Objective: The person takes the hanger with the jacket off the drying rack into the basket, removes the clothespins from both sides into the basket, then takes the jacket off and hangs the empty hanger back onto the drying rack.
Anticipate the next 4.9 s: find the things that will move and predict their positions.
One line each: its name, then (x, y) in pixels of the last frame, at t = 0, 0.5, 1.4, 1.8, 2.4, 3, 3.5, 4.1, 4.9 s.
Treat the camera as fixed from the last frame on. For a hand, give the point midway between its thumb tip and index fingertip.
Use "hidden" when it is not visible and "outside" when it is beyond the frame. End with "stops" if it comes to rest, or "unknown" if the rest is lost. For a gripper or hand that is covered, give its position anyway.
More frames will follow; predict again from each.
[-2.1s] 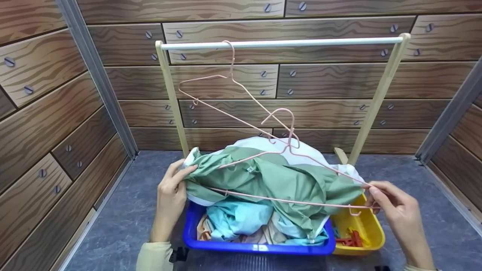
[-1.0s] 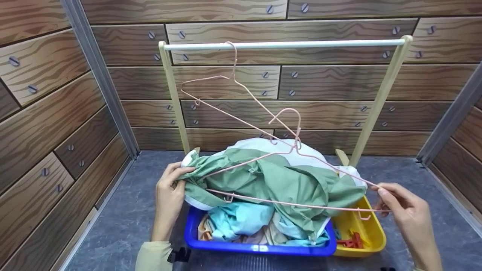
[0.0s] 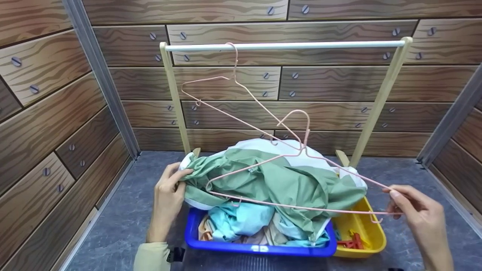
pink wire hanger: (300, 177) (310, 170) (316, 162) (312, 162) (307, 165) (304, 166) (301, 167) (299, 167) (296, 161)
left hand: (197, 177) (210, 182) (241, 202) (240, 195) (207, 175) (188, 144) (186, 128) (188, 123) (188, 121)
right hand: (390, 193) (401, 192) (403, 189) (398, 189) (395, 189) (394, 190) (390, 192) (389, 191) (389, 182)

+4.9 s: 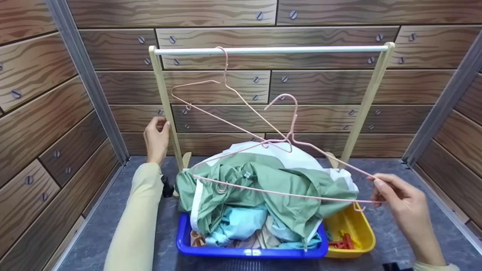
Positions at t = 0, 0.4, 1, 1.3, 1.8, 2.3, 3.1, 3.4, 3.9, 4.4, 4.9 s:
pink wire hanger: (287, 163) (295, 147) (357, 96) (351, 95) (329, 96) (319, 100) (307, 103) (302, 106) (297, 106) stops
right hand: (377, 182) (392, 167) (447, 135) (441, 127) (414, 117) (402, 114) (381, 128) (381, 138) (369, 143) (369, 146) (360, 158)

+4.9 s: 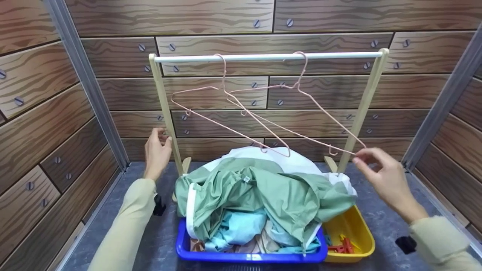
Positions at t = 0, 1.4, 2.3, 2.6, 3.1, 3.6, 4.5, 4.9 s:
green and white jacket: (264, 190) (259, 191) (261, 189) (260, 190) (257, 193) (257, 195) stops
left hand: (179, 137) (211, 173) (224, 187) (224, 192) (227, 206) (228, 203) (219, 208) (207, 180)
right hand: (358, 162) (314, 194) (319, 188) (312, 184) (295, 195) (295, 202) (292, 210) (311, 195)

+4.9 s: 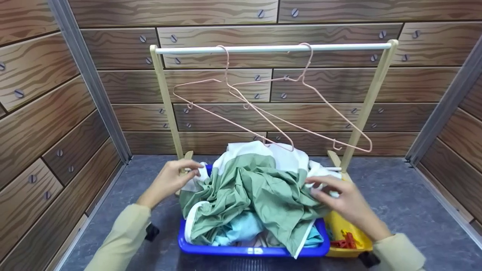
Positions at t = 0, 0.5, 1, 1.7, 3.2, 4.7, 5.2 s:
green and white jacket: (258, 191) (258, 192) (259, 192) (256, 196) (254, 202) stops
left hand: (210, 174) (225, 171) (234, 177) (223, 173) (215, 202) (226, 156) (240, 168)
right hand: (314, 190) (316, 179) (308, 183) (308, 172) (304, 212) (316, 170) (301, 169)

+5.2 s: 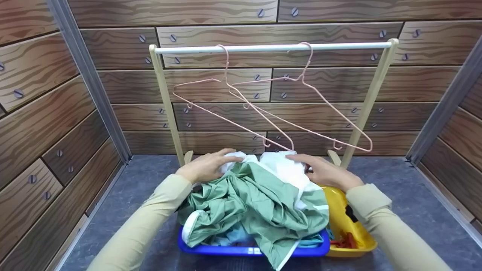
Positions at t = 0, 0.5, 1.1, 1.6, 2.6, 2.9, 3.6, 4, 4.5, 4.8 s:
left hand: (240, 168) (234, 172) (228, 165) (224, 171) (217, 191) (217, 189) (195, 207) (208, 221) (210, 227) (205, 223)
right hand: (301, 168) (301, 172) (298, 164) (301, 179) (308, 195) (312, 193) (328, 212) (315, 228) (312, 236) (314, 225)

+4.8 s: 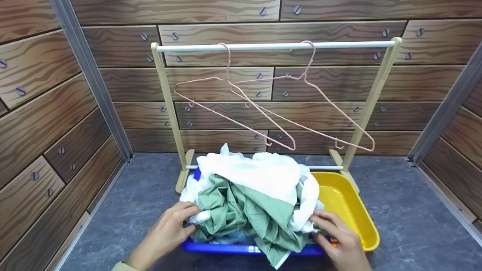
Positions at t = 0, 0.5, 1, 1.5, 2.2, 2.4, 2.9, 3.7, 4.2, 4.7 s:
left hand: (207, 221) (217, 221) (223, 228) (197, 191) (196, 186) (195, 178) (229, 193) (240, 196) (199, 178) (197, 191)
right hand: (315, 224) (309, 223) (309, 230) (328, 214) (315, 184) (314, 186) (313, 183) (313, 185) (315, 187) (312, 182)

